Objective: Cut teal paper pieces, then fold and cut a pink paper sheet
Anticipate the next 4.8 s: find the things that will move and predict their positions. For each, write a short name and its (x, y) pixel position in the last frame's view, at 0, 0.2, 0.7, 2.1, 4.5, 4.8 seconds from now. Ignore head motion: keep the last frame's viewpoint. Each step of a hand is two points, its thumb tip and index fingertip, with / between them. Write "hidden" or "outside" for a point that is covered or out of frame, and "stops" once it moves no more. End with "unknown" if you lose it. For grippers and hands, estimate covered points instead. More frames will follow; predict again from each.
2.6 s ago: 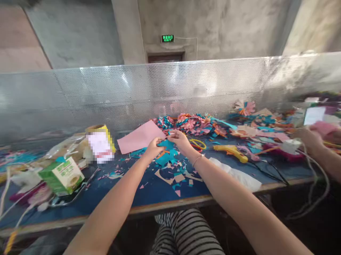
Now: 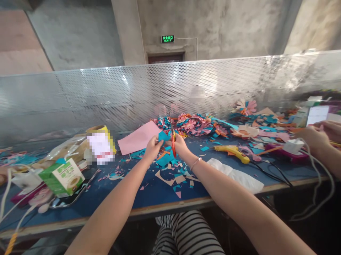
teal paper piece: (163, 137) (162, 138) (160, 142) (162, 139) (156, 134) (155, 134)
left hand: (165, 140)/(162, 142) (163, 139)/(157, 145) (156, 137)/(156, 144) (159, 135)/(155, 144) (156, 134)/(155, 140) (154, 133)/(155, 140)

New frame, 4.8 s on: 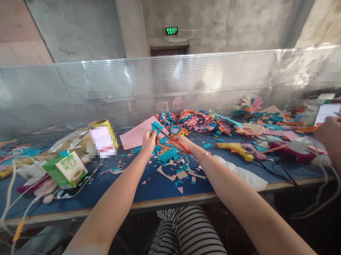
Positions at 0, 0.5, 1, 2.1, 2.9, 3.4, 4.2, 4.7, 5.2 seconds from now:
teal paper piece: (158, 130) (159, 131) (159, 130) (161, 131) (163, 136) (162, 136) (168, 137) stops
orange-handled scissors: (173, 140) (173, 141) (172, 140) (172, 140) (174, 137) (183, 151) stops
left hand: (157, 129)/(157, 135) (157, 129)/(158, 137) (158, 129)/(158, 137) (159, 130)/(158, 137) (163, 132)/(163, 137) (162, 134)/(161, 136) (168, 136)/(168, 138) (167, 141)/(167, 136) (168, 140)/(167, 135)
right hand: (165, 144)/(177, 146) (166, 142)/(174, 147) (165, 140)/(173, 147) (164, 140)/(173, 147) (168, 136)/(174, 143) (180, 148)/(183, 147) (167, 139)/(174, 141) (170, 139)/(170, 137) (168, 139)/(169, 137)

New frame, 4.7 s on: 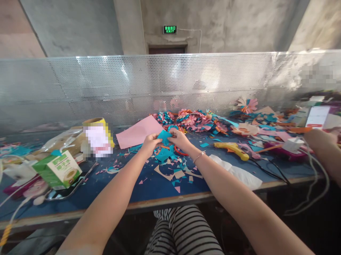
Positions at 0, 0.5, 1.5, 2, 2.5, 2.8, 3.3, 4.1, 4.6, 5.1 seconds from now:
left hand: (164, 140)/(165, 135) (166, 139)/(165, 134) (159, 135)/(162, 136) (166, 138)/(163, 135) (167, 140)/(164, 135) (167, 138)/(163, 137) (167, 138)/(165, 138) (165, 135)/(162, 136) (169, 140)/(165, 138) (172, 142)/(168, 140)
right hand: (167, 139)/(168, 136) (166, 138)/(167, 136) (167, 133)/(169, 129) (165, 135)/(166, 131) (166, 135)/(166, 130) (166, 136)/(165, 131) (166, 134)/(166, 130) (165, 137)/(166, 133) (167, 132)/(168, 131) (168, 131)/(170, 131)

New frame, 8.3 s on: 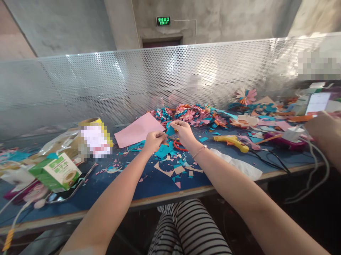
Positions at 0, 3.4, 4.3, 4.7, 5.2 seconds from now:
teal paper piece: (170, 131) (153, 128) (154, 129) (155, 130) (157, 132)
orange-handled scissors: (179, 147) (165, 135) (167, 135) (166, 134) (183, 141)
left hand: (169, 134)/(167, 137) (151, 124)/(150, 129) (152, 125)/(150, 130) (153, 125)/(152, 130) (155, 127)/(154, 127)
right hand: (170, 123)/(171, 126) (158, 137)/(163, 140) (159, 135)/(164, 141) (159, 135)/(165, 141) (179, 138)/(183, 138)

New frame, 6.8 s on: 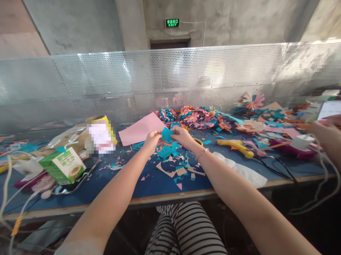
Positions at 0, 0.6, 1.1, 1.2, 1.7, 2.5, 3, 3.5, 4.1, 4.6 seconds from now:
left hand: (164, 136)/(164, 133) (166, 136)/(164, 132) (166, 133)/(162, 133) (166, 133)/(162, 132) (164, 135)/(163, 132) (165, 133)/(161, 131) (166, 135)/(161, 132) (166, 137)/(163, 133) (167, 137)/(167, 136) (168, 137)/(168, 138)

